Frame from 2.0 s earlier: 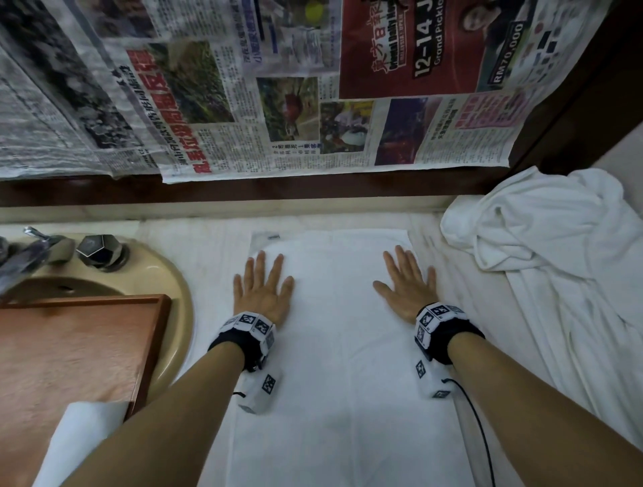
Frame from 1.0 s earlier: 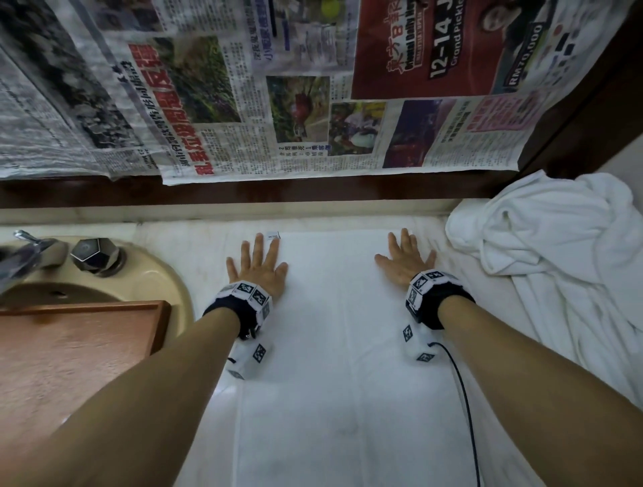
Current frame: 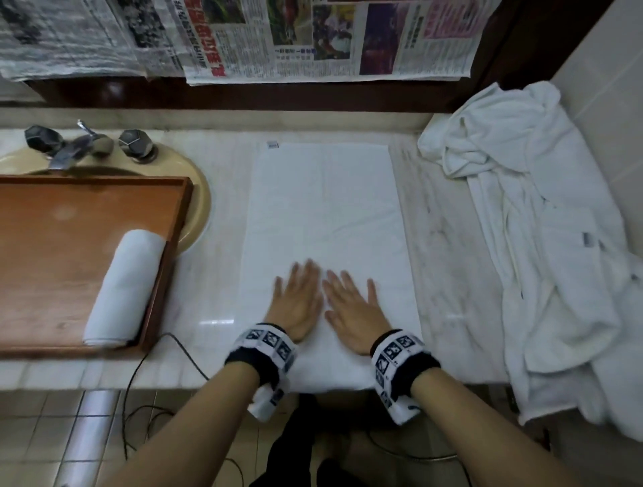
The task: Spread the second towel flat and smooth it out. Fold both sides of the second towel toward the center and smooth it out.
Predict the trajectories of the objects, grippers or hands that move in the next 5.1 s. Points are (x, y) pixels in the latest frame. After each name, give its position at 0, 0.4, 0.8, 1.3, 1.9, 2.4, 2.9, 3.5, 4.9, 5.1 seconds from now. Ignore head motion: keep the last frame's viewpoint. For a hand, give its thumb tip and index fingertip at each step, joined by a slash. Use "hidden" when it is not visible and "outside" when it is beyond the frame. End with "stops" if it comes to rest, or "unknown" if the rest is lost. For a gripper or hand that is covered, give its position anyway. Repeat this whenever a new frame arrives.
white hand towel: (328, 259) (328, 259) (328, 259) (328, 259) (328, 259) (328, 259) (328, 259) (323, 252) (293, 261) (293, 260)
left hand: (319, 291)/(312, 266) (326, 319)/(319, 290) (282, 324)/(272, 295) (312, 283)/(305, 258) (320, 223)/(315, 206) (290, 189)/(284, 174) (282, 191)/(271, 171) (344, 176)/(332, 202) (258, 196)/(257, 207) (252, 195)/(250, 205)
right hand: (329, 308)/(329, 276) (342, 330)/(344, 297) (390, 324)/(403, 296) (326, 290)/(328, 260) (325, 228)/(324, 207) (346, 185)/(345, 167) (384, 155)/(381, 143) (327, 122)/(327, 125) (288, 151)/(282, 149) (287, 145)/(286, 147)

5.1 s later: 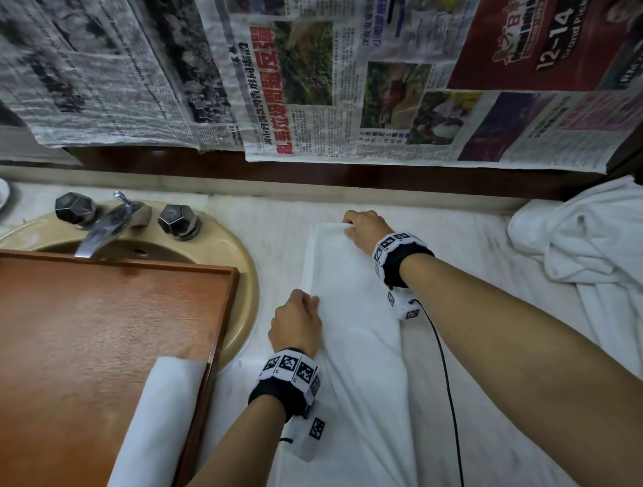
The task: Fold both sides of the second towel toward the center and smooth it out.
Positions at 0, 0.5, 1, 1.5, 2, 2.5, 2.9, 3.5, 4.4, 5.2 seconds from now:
white hand towel: (350, 367) (346, 362) (347, 363) (344, 362) (349, 390) (352, 396) (349, 402) (343, 407) (339, 432) (337, 452)
left hand: (310, 295)/(307, 305) (300, 294)/(298, 305) (304, 296)/(300, 309) (306, 293)/(297, 306) (349, 367)/(346, 366) outside outside outside outside outside
right hand: (351, 227)/(348, 227) (344, 225)/(345, 217) (335, 264)/(325, 238) (362, 306)/(350, 273) (376, 383)/(374, 337) (391, 432)/(378, 341) (393, 427)/(379, 378) outside/(386, 433) outside/(362, 437) (318, 471)/(298, 458)

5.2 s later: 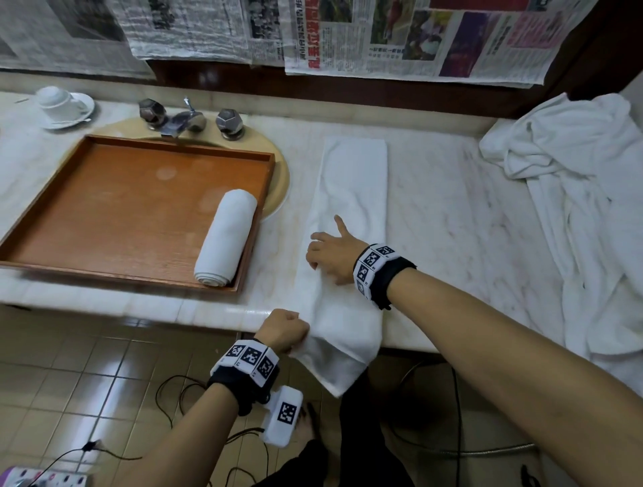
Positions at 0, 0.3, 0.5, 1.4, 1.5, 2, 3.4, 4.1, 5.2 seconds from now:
white hand towel: (347, 263) (346, 260) (344, 261) (347, 261) (346, 261) (345, 261) (345, 262) (345, 262) (363, 241)
left hand: (300, 332)/(297, 332) (304, 307)/(300, 320) (298, 311)/(295, 323) (306, 278)/(299, 289) (304, 274)/(300, 284) (299, 256)/(296, 263) (357, 190)/(346, 175) (347, 164)/(341, 150) (344, 213)/(338, 192)
right hand: (334, 265)/(320, 262) (320, 252)/(315, 256) (312, 245)/(307, 250) (317, 241)/(305, 244) (311, 233)/(305, 240) (314, 218)/(307, 223) (358, 198)/(371, 181) (371, 197)/(386, 175) (387, 222)/(399, 203)

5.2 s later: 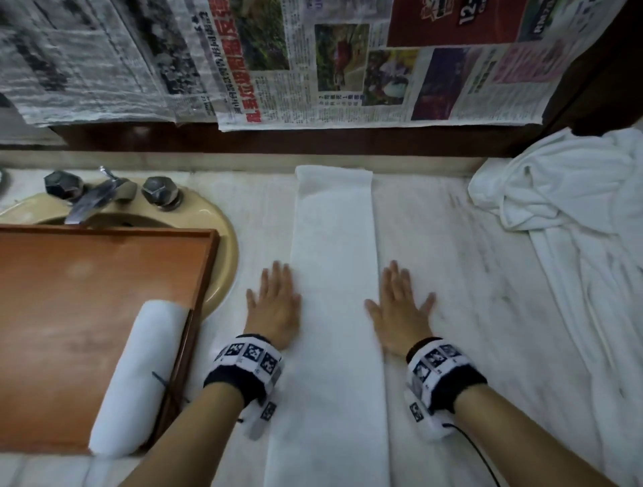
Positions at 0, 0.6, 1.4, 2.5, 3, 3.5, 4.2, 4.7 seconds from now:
white hand towel: (335, 321) (332, 332) (332, 332) (335, 297) (331, 312) (331, 312) (326, 327) (328, 315)
left hand: (305, 302)/(297, 272) (283, 377)/(275, 341) (287, 337)/(269, 309) (320, 278)/(317, 248) (304, 310)/(301, 279) (267, 363)/(259, 328) outside/(274, 373) (301, 467)/(284, 343)
right hand: (359, 310)/(374, 278) (371, 387)/(387, 349) (368, 345)/(386, 313) (361, 287)/(370, 257) (377, 319)/(388, 287) (377, 386)/(396, 348) outside/(365, 376) (343, 470)/(365, 345)

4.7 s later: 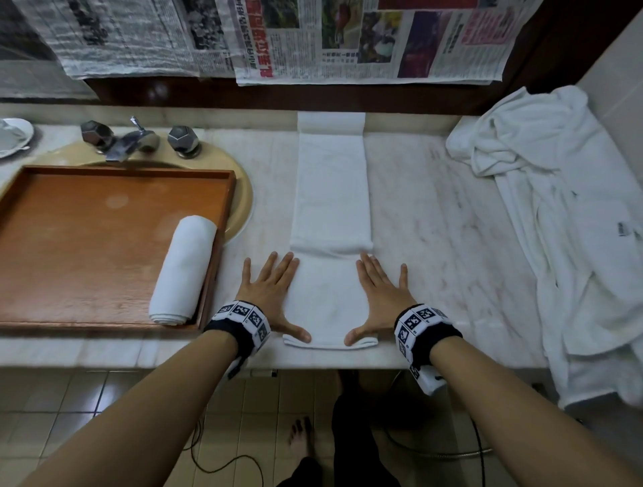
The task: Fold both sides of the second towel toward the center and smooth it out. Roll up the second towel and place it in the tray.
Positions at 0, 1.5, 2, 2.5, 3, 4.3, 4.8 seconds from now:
left hand: (312, 339)/(295, 256) (309, 318)/(308, 303) (303, 350)/(306, 342) (297, 341)/(296, 335) (294, 333)/(297, 334) (301, 328)/(303, 319) (298, 321)/(303, 321)
right hand: (345, 343)/(361, 260) (343, 314)/(343, 298) (356, 350)/(353, 344) (370, 340)/(366, 339) (374, 334)/(372, 337) (365, 331)/(362, 327) (369, 320)/(366, 322)

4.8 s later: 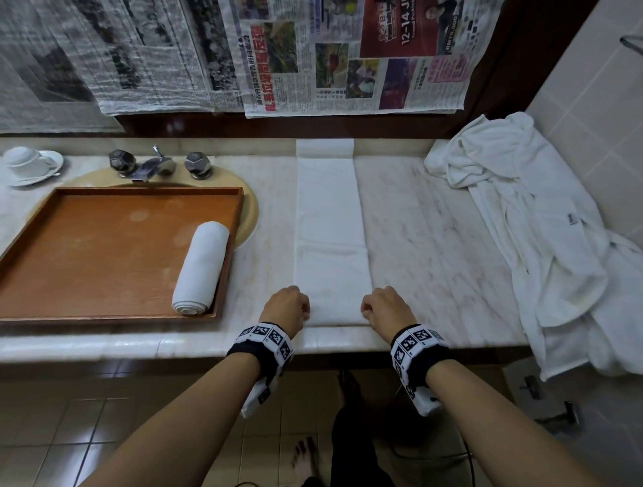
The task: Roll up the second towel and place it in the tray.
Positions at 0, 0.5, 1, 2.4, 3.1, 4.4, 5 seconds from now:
left hand: (303, 311)/(308, 311) (314, 317)/(309, 313) (308, 316)/(309, 309) (312, 309)/(312, 308) (310, 309)/(313, 305) (305, 322)/(311, 316) (315, 327)/(321, 322)
right hand: (367, 307)/(364, 310) (361, 340)/(359, 331) (363, 315)/(357, 312) (356, 307)/(357, 308) (357, 311)/(348, 305) (350, 310)/(343, 303) (339, 307)/(337, 309)

